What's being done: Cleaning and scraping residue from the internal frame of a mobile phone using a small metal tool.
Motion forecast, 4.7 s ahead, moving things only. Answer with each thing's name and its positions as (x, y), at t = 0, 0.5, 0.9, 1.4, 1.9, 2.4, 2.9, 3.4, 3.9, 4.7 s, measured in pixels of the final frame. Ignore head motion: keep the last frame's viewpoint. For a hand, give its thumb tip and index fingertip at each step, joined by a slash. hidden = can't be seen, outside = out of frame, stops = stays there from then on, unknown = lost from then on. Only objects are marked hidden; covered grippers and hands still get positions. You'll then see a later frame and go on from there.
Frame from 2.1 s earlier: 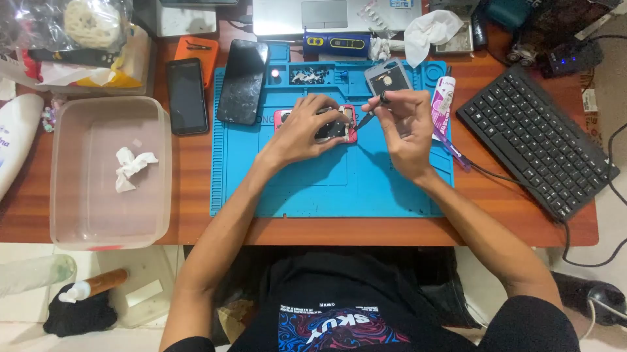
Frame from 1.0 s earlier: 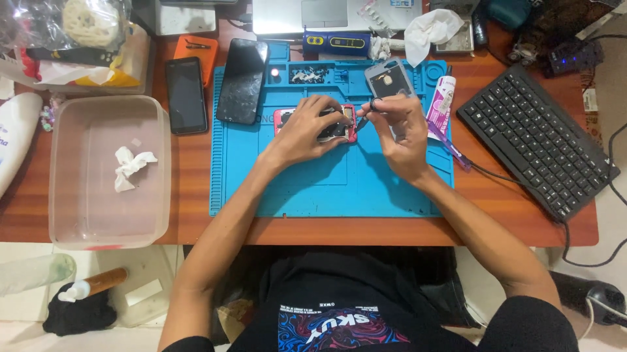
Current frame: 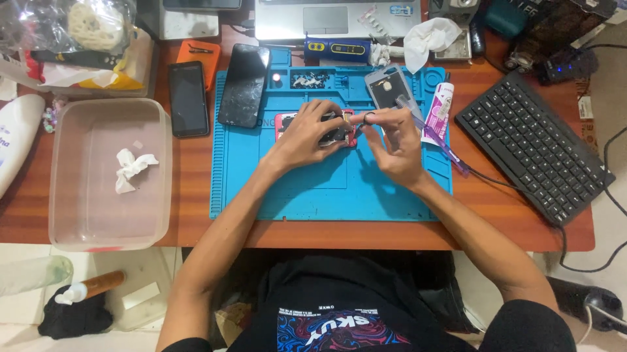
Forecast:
small metal screwdriver: (361, 126) (362, 123) (370, 117) (379, 111) (385, 111) (383, 117) (383, 124) (372, 111) (354, 90) (351, 93)
left hand: (342, 145)/(348, 132) (342, 147)/(349, 132) (347, 144)/(347, 135) (345, 131)/(341, 127) (353, 134)/(346, 130) (348, 127)/(340, 126) (279, 72)/(278, 70) (297, 83)/(301, 76) (328, 109)/(334, 105) (340, 112)/(346, 98)
right hand: (360, 129)/(366, 121) (365, 119)/(373, 102) (379, 112)/(396, 97) (392, 96)/(415, 83) (399, 87)/(422, 84) (393, 90)/(410, 83) (386, 97)/(402, 88) (381, 95)/(395, 88) (362, 79)/(371, 72) (348, 87)/(355, 81)

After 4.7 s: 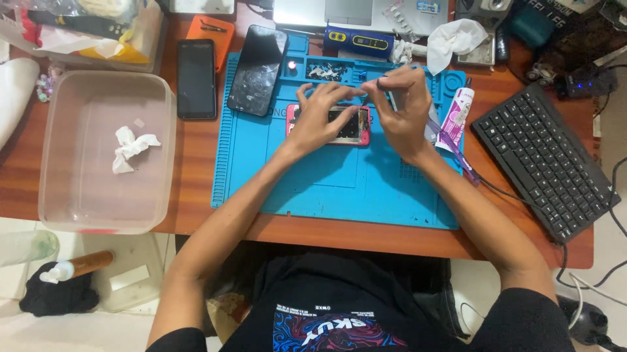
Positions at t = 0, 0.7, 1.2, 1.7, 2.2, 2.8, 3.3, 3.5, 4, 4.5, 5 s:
small metal screwdriver: (373, 90) (365, 84) (361, 81) (359, 80) (359, 78) (362, 78) (365, 79) (358, 91) (352, 98) (373, 81) (369, 85)
left hand: (357, 109)/(364, 95) (368, 92)/(384, 69) (375, 98)/(360, 94) (373, 97)/(360, 93) (373, 94)/(357, 92) (373, 94)/(356, 94) (383, 100)/(354, 94) (382, 94)/(368, 94) (370, 103)/(363, 102) (363, 100)/(363, 90) (358, 98)/(362, 93)
right hand: (370, 83)/(380, 78) (369, 75)/(369, 65) (336, 33)/(339, 9) (336, 23)/(349, 18) (339, 21)/(349, 9) (338, 21)/(350, 12) (403, 35)/(384, 24) (354, 94)/(361, 76) (349, 96)/(343, 85) (373, 68)/(381, 51) (368, 75)/(375, 62)

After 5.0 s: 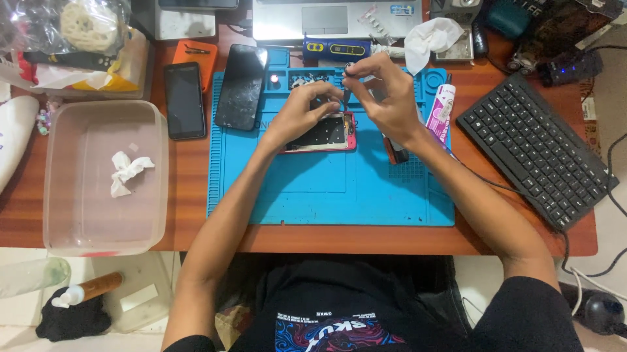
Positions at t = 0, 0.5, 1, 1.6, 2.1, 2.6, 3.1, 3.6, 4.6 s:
left hand: (340, 104)/(345, 99) (349, 105)/(352, 101) (348, 106)/(350, 106) (348, 106)/(347, 106) (347, 105)/(349, 106) (346, 105)/(347, 106) (350, 109)/(347, 113) (349, 105)/(348, 100) (343, 113)/(341, 107)
right hand: (345, 82)/(350, 69) (344, 82)/(347, 74) (344, 83)/(349, 74) (344, 84)/(350, 74) (345, 84)/(350, 76) (345, 83)/(352, 74) (344, 87)/(346, 79) (338, 91)/(348, 82) (346, 84)/(348, 68)

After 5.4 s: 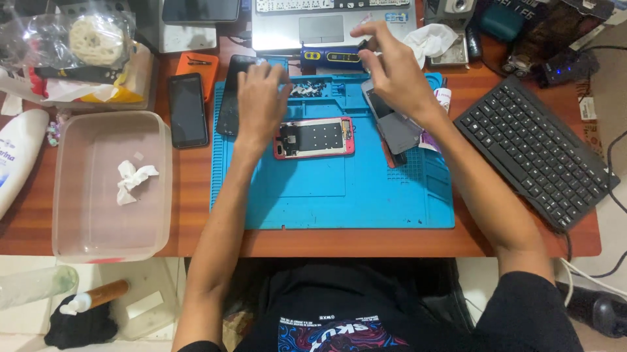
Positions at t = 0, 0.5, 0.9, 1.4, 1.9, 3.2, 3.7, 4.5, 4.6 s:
small metal screwdriver: (362, 51) (332, 34) (331, 38) (332, 38) (331, 39) (330, 37) (329, 34) (354, 93) (360, 91)
left hand: (291, 85)/(286, 82) (265, 83)/(268, 81) (270, 80)/(270, 78) (275, 79)/(271, 76) (275, 77)/(271, 76) (276, 76)/(272, 75) (277, 76)/(273, 75) (313, 94)/(311, 95) (322, 101)/(320, 101)
right hand: (363, 52)/(355, 36) (333, 36)/(332, 27) (325, 40)/(333, 29) (325, 43)/(330, 28) (323, 40)/(327, 29) (325, 39)/(326, 23) (323, 41)/(326, 17) (361, 98)/(353, 93) (364, 98)/(358, 88)

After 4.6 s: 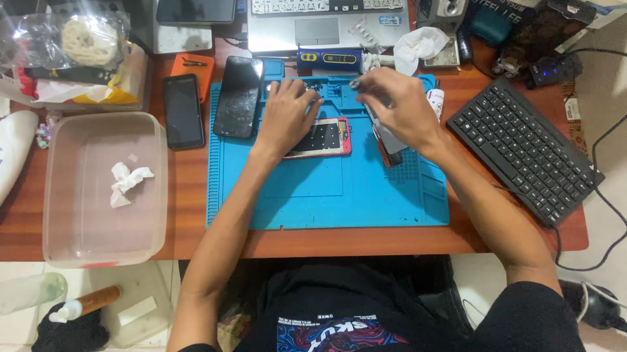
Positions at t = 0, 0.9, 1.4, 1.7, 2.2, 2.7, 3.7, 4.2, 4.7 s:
small metal screwdriver: (357, 90) (358, 102) (353, 101) (349, 100) (349, 99) (346, 99) (347, 95) (340, 94) (347, 97)
left hand: (319, 101)/(317, 101) (330, 115)/(330, 115) (332, 117)/(333, 115) (342, 114)/(348, 99) (350, 110)/(358, 103) (350, 107)/(337, 107) (357, 112)/(357, 102) (345, 111)/(343, 103) (354, 113)/(351, 102)
right hand: (361, 97)/(355, 87) (361, 95)/(370, 81) (351, 93)/(363, 81) (346, 87)/(354, 82) (343, 93)/(348, 88) (341, 94)/(351, 89) (345, 91)/(348, 81) (342, 95)/(346, 83) (346, 90)/(350, 82)

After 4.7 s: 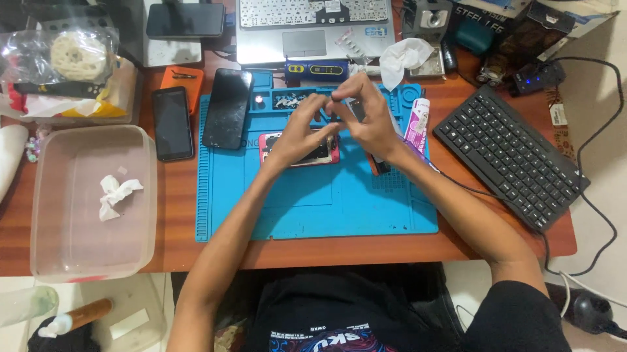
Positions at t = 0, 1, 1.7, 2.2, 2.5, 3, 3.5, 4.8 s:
small metal screwdriver: (332, 110) (333, 111) (348, 92) (346, 94) (349, 95) (357, 84) (360, 83) (344, 96)
left hand: (341, 124)/(338, 113) (327, 129)/(328, 127) (330, 129)/(325, 122) (331, 126)/(333, 125) (325, 138)/(332, 124) (330, 121)/(329, 123) (328, 125)/(325, 129) (257, 85)/(256, 89)
right hand: (330, 103)/(334, 96) (334, 104)/(332, 87) (352, 79)/(359, 66) (346, 84)/(350, 70) (351, 83)/(354, 65) (358, 74)/(366, 59) (361, 69)/(371, 54) (347, 82)/(354, 68)

